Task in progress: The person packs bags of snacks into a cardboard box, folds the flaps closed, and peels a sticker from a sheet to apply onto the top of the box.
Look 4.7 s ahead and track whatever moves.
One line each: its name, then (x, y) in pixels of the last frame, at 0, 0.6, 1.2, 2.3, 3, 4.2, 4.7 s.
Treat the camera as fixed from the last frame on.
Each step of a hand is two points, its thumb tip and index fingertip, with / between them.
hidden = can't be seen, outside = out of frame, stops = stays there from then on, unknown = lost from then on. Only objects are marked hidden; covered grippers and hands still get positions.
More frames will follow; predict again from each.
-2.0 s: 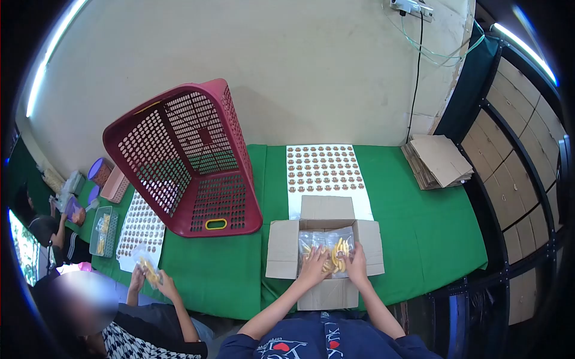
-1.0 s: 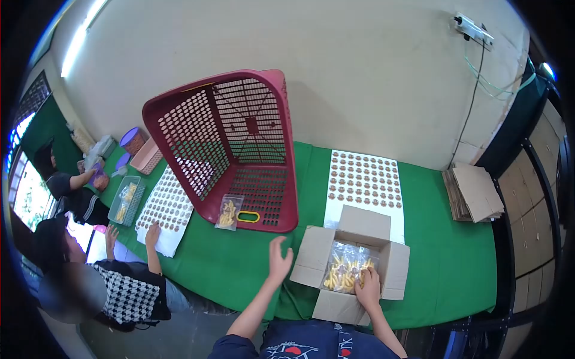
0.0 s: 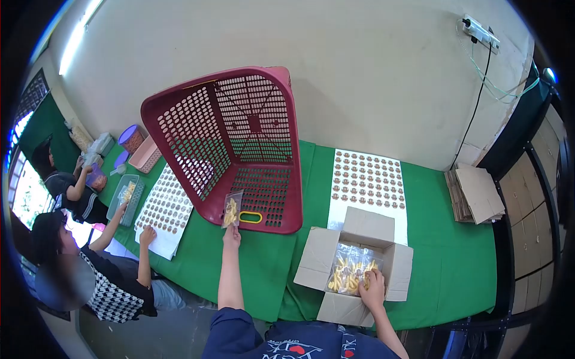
clear bag of yellow snacks: (232, 210) (307, 233) (373, 277) (377, 281) (378, 282) (381, 276) (384, 279)
left hand: (230, 223)/(231, 222) (308, 257)/(307, 250) (346, 270)/(346, 263) (352, 269)/(347, 273) (353, 269)/(349, 273) (350, 270)/(347, 273) (355, 269)/(352, 270)
right hand: (362, 284)/(368, 275) (361, 273)/(365, 266) (359, 270)/(356, 267) (362, 269)/(357, 269) (366, 267)/(358, 271) (361, 271)/(359, 271) (362, 274)/(359, 269)

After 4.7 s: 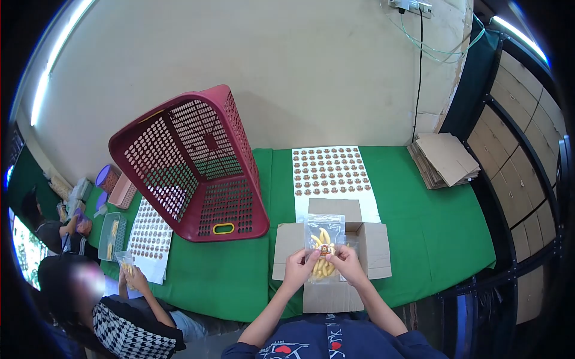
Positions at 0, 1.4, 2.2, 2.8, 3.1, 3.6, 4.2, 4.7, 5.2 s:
clear bag of yellow snacks: (324, 249) (321, 251) (318, 252) (324, 268) (325, 264) (327, 260) (324, 257) (322, 269) (320, 263)
left hand: (318, 252)/(318, 254) (319, 251)/(317, 253) (314, 250)/(314, 252) (321, 248)/(320, 247) (318, 248)/(317, 246) (311, 247)/(312, 245) (324, 253)/(322, 245) (318, 253)/(318, 251) (303, 248)/(305, 247)
right hand: (326, 256)/(324, 252) (325, 250)/(324, 252) (320, 257)/(320, 253) (328, 248)/(327, 246) (333, 245)/(332, 245) (343, 242)/(338, 243) (326, 256)/(321, 252) (326, 253)/(327, 251) (334, 246)/(336, 246)

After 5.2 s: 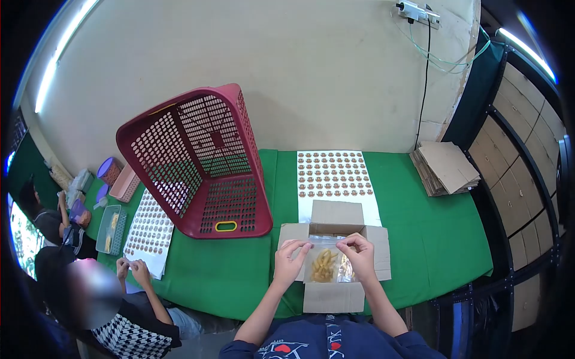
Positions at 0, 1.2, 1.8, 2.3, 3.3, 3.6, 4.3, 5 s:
clear bag of yellow snacks: (139, 256) (139, 256) (139, 256) (139, 256) (263, 196) (319, 221) (338, 254) (339, 257)
left hand: (309, 246)/(310, 245) (314, 267)/(302, 249) (316, 270)/(304, 252) (233, 241)/(217, 227) (278, 249)/(268, 229) (318, 270)/(315, 244) (321, 252)/(324, 252) (325, 255)/(328, 255)
right hand: (339, 245)/(340, 245) (321, 269)/(335, 258) (322, 268)/(331, 254) (347, 255)/(347, 249) (311, 249)/(309, 239) (325, 240)/(325, 232) (327, 257)/(327, 248) (331, 253)/(330, 249)

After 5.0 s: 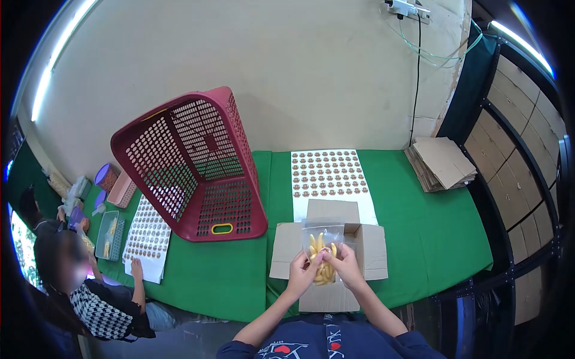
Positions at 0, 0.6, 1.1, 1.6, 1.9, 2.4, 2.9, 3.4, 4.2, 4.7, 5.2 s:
right hand: (324, 252)/(323, 248) (323, 255)/(320, 247) (323, 257)/(321, 250) (326, 252)/(323, 250) (324, 248)/(322, 249) (329, 247)/(326, 249) (336, 244)/(333, 248) (326, 249)/(325, 251) (321, 254)/(319, 249) stops

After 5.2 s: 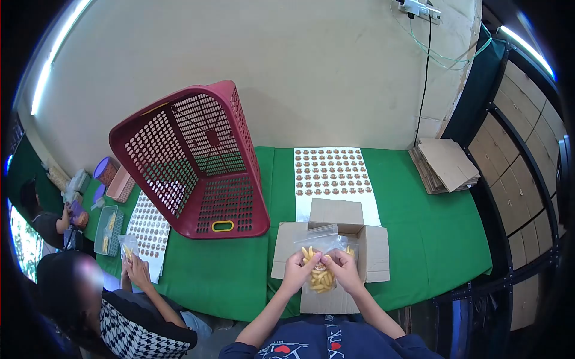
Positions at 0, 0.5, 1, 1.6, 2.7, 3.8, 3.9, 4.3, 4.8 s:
clear bag of yellow snacks: (320, 259) (321, 259) (320, 270) (327, 265) (318, 249) (321, 256) (322, 256) (330, 248) (310, 252)
left hand: (318, 255)/(319, 254) (313, 247)/(316, 245) (318, 249)/(320, 247) (314, 246)/(311, 244) (318, 246)/(314, 237) (307, 245)/(303, 245) (307, 244)/(304, 244) (334, 263)/(322, 240) (298, 244)/(308, 243)
right hand: (324, 258)/(323, 261) (325, 256)/(322, 259) (324, 251)/(324, 250) (337, 244)/(333, 243) (321, 250)/(324, 238) (337, 244)/(332, 243) (338, 242)/(333, 242) (342, 244)/(340, 239) (324, 270)/(324, 271)

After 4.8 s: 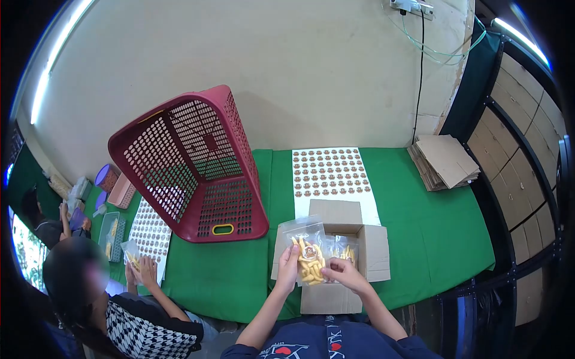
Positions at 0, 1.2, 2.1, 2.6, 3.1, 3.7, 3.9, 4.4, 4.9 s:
clear bag of yellow snacks: (307, 253) (340, 254) (334, 256) stops
clear bag of yellow snacks: (133, 258) (133, 258) (133, 258) (133, 258) (133, 258) (133, 258) (133, 258) (133, 258) (204, 225)
left hand: (295, 245)/(305, 244) (332, 276)/(326, 270) (320, 265)/(317, 249) (306, 277)/(296, 257) (319, 273)/(318, 258) (320, 273)/(318, 259) (318, 274)/(317, 260) (257, 253)/(249, 245) (214, 242)/(216, 241)
right hand: (322, 270)/(322, 272) (346, 262)/(345, 259) (328, 267)/(336, 251) (323, 273)/(327, 257) (321, 273)/(329, 254) (324, 272)/(328, 258) (330, 268)/(329, 257) (348, 259)/(344, 255) (345, 258)/(341, 256)

